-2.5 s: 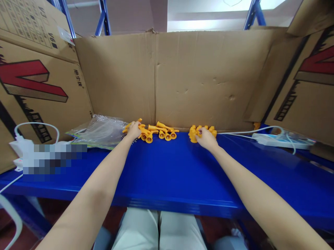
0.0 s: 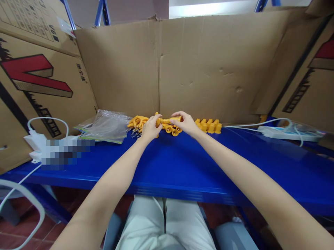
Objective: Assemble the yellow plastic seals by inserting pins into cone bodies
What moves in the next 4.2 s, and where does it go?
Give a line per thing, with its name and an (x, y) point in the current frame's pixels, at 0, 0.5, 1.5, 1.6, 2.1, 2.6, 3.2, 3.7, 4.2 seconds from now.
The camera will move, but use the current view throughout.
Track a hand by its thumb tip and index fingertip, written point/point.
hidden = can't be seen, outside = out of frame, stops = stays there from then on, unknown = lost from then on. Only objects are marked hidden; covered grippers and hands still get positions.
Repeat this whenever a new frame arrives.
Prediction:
yellow plastic pin: (165, 121) (169, 127) (167, 131) (164, 132) (143, 114) (136, 115) (137, 114) hidden hidden
yellow plastic cone: (177, 119) (180, 128) (179, 124) (182, 123) (196, 117) (213, 131) (208, 128) (206, 130) (206, 130)
left hand: (160, 125)/(162, 117) (165, 130)/(169, 123) (169, 134)/(168, 137) (166, 134)/(166, 136) (148, 122)/(148, 114) (145, 122)/(141, 113) (140, 124)/(141, 114) (144, 124)/(146, 116) (150, 126)/(145, 117)
right hand: (170, 120)/(171, 116) (178, 132)/(175, 129) (184, 125)/(178, 124) (185, 124)/(180, 122) (194, 119)/(196, 119) (211, 130)/(213, 127) (207, 126)/(209, 125) (167, 129)/(164, 125) (159, 133)/(158, 135)

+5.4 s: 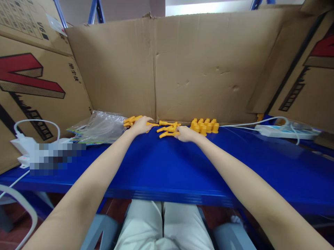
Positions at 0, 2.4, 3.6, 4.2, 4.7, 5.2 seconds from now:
yellow plastic cone: (177, 133) (212, 125) (210, 131) stops
yellow plastic pin: hidden hidden (145, 127) (152, 130) (161, 119) (162, 123)
right hand: (175, 136)/(171, 134) (213, 125)/(215, 122) (146, 133)/(146, 130) (154, 132)/(156, 127) (169, 124)/(167, 121) (170, 128)/(167, 123)

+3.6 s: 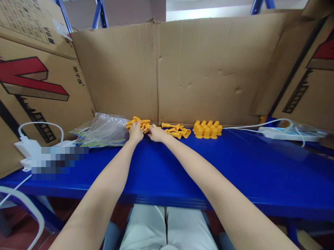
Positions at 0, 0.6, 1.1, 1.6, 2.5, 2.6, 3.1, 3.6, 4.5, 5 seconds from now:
yellow plastic pin: (148, 129) (154, 132) (164, 121) (165, 125) (166, 129) (166, 129) (162, 127) (138, 120) (139, 122) hidden
yellow plastic cone: hidden hidden hidden hidden hidden hidden (184, 123) (186, 121) (222, 132) (222, 132)
left hand: (141, 130)/(141, 120) (148, 131)/(146, 126) (148, 130)/(148, 127) (162, 128)/(163, 121) (161, 132)/(161, 126) (161, 131)/(161, 126) (157, 130)/(157, 128) (150, 131)/(143, 120) (150, 134)/(145, 123) (148, 129)/(145, 122)
right hand: (149, 135)/(149, 132) (157, 134)/(159, 129) (172, 126)/(171, 123) (174, 130)/(170, 125) (174, 132)/(173, 129) (175, 131)/(174, 128) (184, 124)/(180, 121) (184, 123)/(184, 121) (220, 131)/(224, 129) (222, 126)/(226, 124)

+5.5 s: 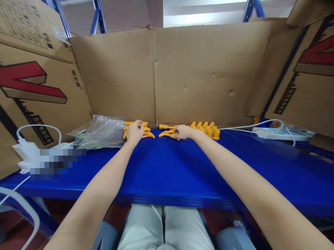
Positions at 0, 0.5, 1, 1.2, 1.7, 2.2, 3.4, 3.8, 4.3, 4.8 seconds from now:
yellow plastic pin: (165, 133) (164, 133) (162, 127) (161, 128) (163, 129) (164, 129) hidden (136, 126) (136, 124) hidden
yellow plastic cone: hidden hidden hidden hidden hidden hidden (204, 134) (197, 137) (195, 136) hidden
left hand: (141, 125)/(143, 123) (148, 128)/(150, 124) (159, 131)/(159, 120) (156, 130)/(158, 121) (159, 132)/(158, 125) (160, 133)/(159, 126) unknown
right hand: (174, 136)/(175, 137) (171, 135)/(170, 134) (174, 129)/(166, 125) (170, 130)/(167, 125) (172, 130)/(171, 128) (176, 129)/(173, 128) (203, 133)/(206, 129) (195, 135)/(199, 132) (191, 127)/(193, 126) (177, 136)/(179, 135)

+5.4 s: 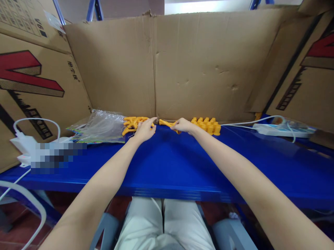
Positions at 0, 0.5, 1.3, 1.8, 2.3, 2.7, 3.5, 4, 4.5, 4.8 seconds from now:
yellow plastic pin: (166, 124) (164, 125) (164, 124) (164, 124) (138, 117) (133, 120) hidden hidden hidden hidden
yellow plastic cone: hidden hidden hidden hidden (184, 118) (183, 119) (207, 122) (208, 114) hidden hidden
left hand: (154, 126)/(157, 118) (161, 128)/(161, 121) (160, 128)/(160, 121) (161, 128)/(160, 121) (141, 123)/(143, 118) (139, 123)/(140, 118) (144, 125)/(146, 119) stops
right hand: (171, 129)/(173, 131) (175, 126)/(171, 124) (174, 126)/(173, 122) (178, 123)/(173, 121) (187, 119)/(183, 116) (186, 120)/(182, 117) (208, 129)/(207, 130) (204, 116)/(205, 113) (182, 127)/(181, 125) (182, 126)/(181, 124)

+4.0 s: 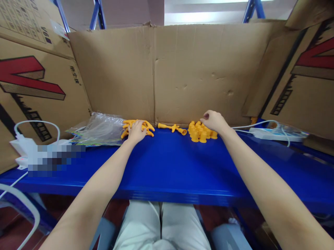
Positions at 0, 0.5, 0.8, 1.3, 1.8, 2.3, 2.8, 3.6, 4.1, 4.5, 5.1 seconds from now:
yellow plastic pin: (176, 128) (175, 127) (175, 127) (162, 120) (161, 127) (162, 130) (162, 129) (160, 139) (144, 129) (134, 123) (133, 123)
yellow plastic cone: (183, 131) hidden hidden hidden hidden hidden hidden (179, 124) (213, 125) (213, 136) (209, 138)
left hand: (145, 128)/(146, 122) (145, 128)/(147, 122) (146, 127)/(147, 121) (154, 127)/(154, 115) (157, 130)/(158, 125) (159, 132)/(159, 126) (159, 132)/(159, 127) (159, 142)/(158, 142) unknown
right hand: (201, 120)/(203, 117) (180, 130)/(179, 128) (180, 129)/(179, 128) (170, 119)/(168, 119) (171, 127)/(168, 126) (171, 131)/(170, 128) (173, 130)/(170, 128) (181, 122)/(176, 122) (213, 125)/(215, 122) (212, 136)/(211, 133) (197, 121)/(198, 119)

